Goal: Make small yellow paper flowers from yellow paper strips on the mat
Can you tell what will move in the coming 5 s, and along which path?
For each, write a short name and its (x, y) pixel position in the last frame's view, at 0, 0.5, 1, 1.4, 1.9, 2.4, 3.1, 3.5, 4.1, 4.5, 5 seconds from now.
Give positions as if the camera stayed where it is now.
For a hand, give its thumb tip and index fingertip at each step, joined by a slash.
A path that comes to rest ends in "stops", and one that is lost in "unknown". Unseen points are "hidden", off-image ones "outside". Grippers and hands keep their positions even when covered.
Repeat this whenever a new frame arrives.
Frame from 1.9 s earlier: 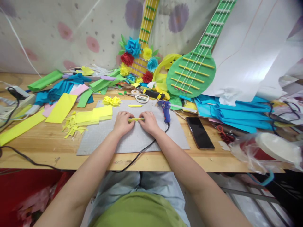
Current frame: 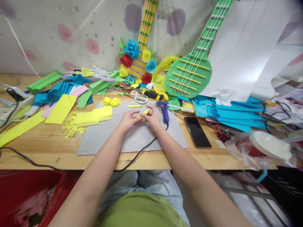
left hand: (145, 118)/(140, 112) (145, 118)/(142, 114) (144, 115)/(142, 119) (139, 118)/(135, 121) (137, 115)/(132, 122) (144, 121)/(141, 118) (141, 116)/(138, 114) (140, 116)/(137, 114) (139, 114)/(137, 114) (139, 118)/(137, 116) (140, 117)/(136, 115)
right hand: (140, 113)/(146, 107) (144, 111)/(147, 110) (143, 112)/(147, 109) (146, 111)/(152, 109) (148, 110)/(153, 109) (147, 110)/(152, 108) (143, 113)/(148, 108) (141, 114)/(147, 108) (141, 115)/(147, 108) (140, 116)/(147, 108) (139, 116)/(144, 108)

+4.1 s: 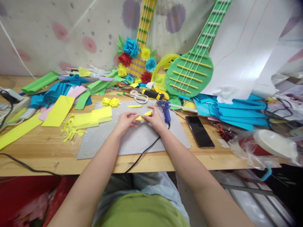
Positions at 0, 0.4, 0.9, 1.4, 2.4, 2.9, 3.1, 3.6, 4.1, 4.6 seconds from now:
left hand: (140, 115)/(137, 115) (140, 118)/(137, 117) (140, 118)/(136, 116) (140, 118)/(135, 115) (142, 119)/(137, 117) (142, 121)/(138, 118) (142, 119)/(136, 116) (142, 119)/(137, 115) (143, 118)/(138, 116) (146, 119)/(141, 115)

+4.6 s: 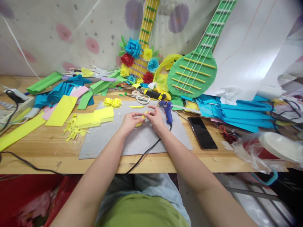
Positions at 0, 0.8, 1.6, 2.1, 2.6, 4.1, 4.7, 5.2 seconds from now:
narrow folded yellow paper strip: (142, 119) (141, 117) (142, 117) (145, 115) (145, 114) (137, 105) stops
left hand: (147, 120)/(143, 116) (146, 119)/(140, 116) (143, 115)/(138, 120) (142, 118)/(138, 123) (144, 117)/(138, 115) (132, 106)/(126, 100) (114, 105)/(112, 107) (107, 117)/(107, 116)
right hand: (143, 113)/(149, 107) (142, 114)/(147, 110) (145, 112)/(150, 108) (148, 111)/(154, 107) (149, 111)/(154, 108) (149, 110)/(153, 108) (149, 112)/(152, 109) (148, 113)/(151, 109)

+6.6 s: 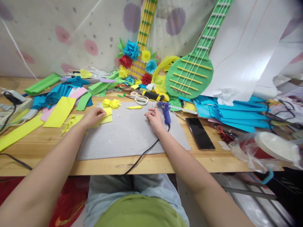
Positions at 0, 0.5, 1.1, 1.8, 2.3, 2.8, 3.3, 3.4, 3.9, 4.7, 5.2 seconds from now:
flat yellow paper strip: (106, 113) (105, 113) (105, 113) (105, 113) (106, 114) (106, 114) (104, 114) (103, 113) (139, 117) (133, 120) (135, 120)
left hand: (106, 114)/(105, 116) (105, 113)/(101, 110) (106, 115)/(103, 111) (109, 117)/(109, 114) (110, 117)/(110, 113) (107, 116)/(109, 113) (107, 112)/(103, 110) (104, 108)/(99, 106) (137, 121)/(141, 116) (129, 120)/(125, 115) (129, 118)/(124, 111)
right hand: (146, 114)/(149, 110) (146, 114)/(149, 110) (146, 114)/(149, 110) (146, 115)/(148, 111) (146, 115)/(148, 111) (145, 115)/(148, 111) (145, 115)/(148, 111) (145, 115)/(148, 111) (144, 122)/(140, 107) (143, 120)/(143, 114) (145, 121)/(144, 113)

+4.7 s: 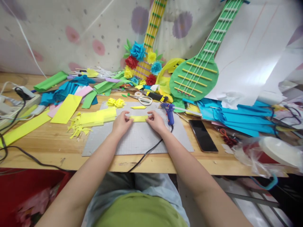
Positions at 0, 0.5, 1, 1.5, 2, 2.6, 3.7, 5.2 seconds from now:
left hand: (133, 119)/(130, 114) (133, 117)/(128, 110) (133, 117)/(128, 110) (133, 118)/(135, 118) (137, 120)/(134, 117) (129, 118)/(132, 114) (135, 122)/(136, 118) (135, 123)/(136, 122)
right hand: (147, 120)/(147, 114) (149, 120)/(148, 113) (149, 120)/(148, 113) (148, 119)/(145, 118) (143, 120)/(145, 117) (151, 120)/(147, 115) (145, 122)/(138, 114) (142, 122)/(143, 122)

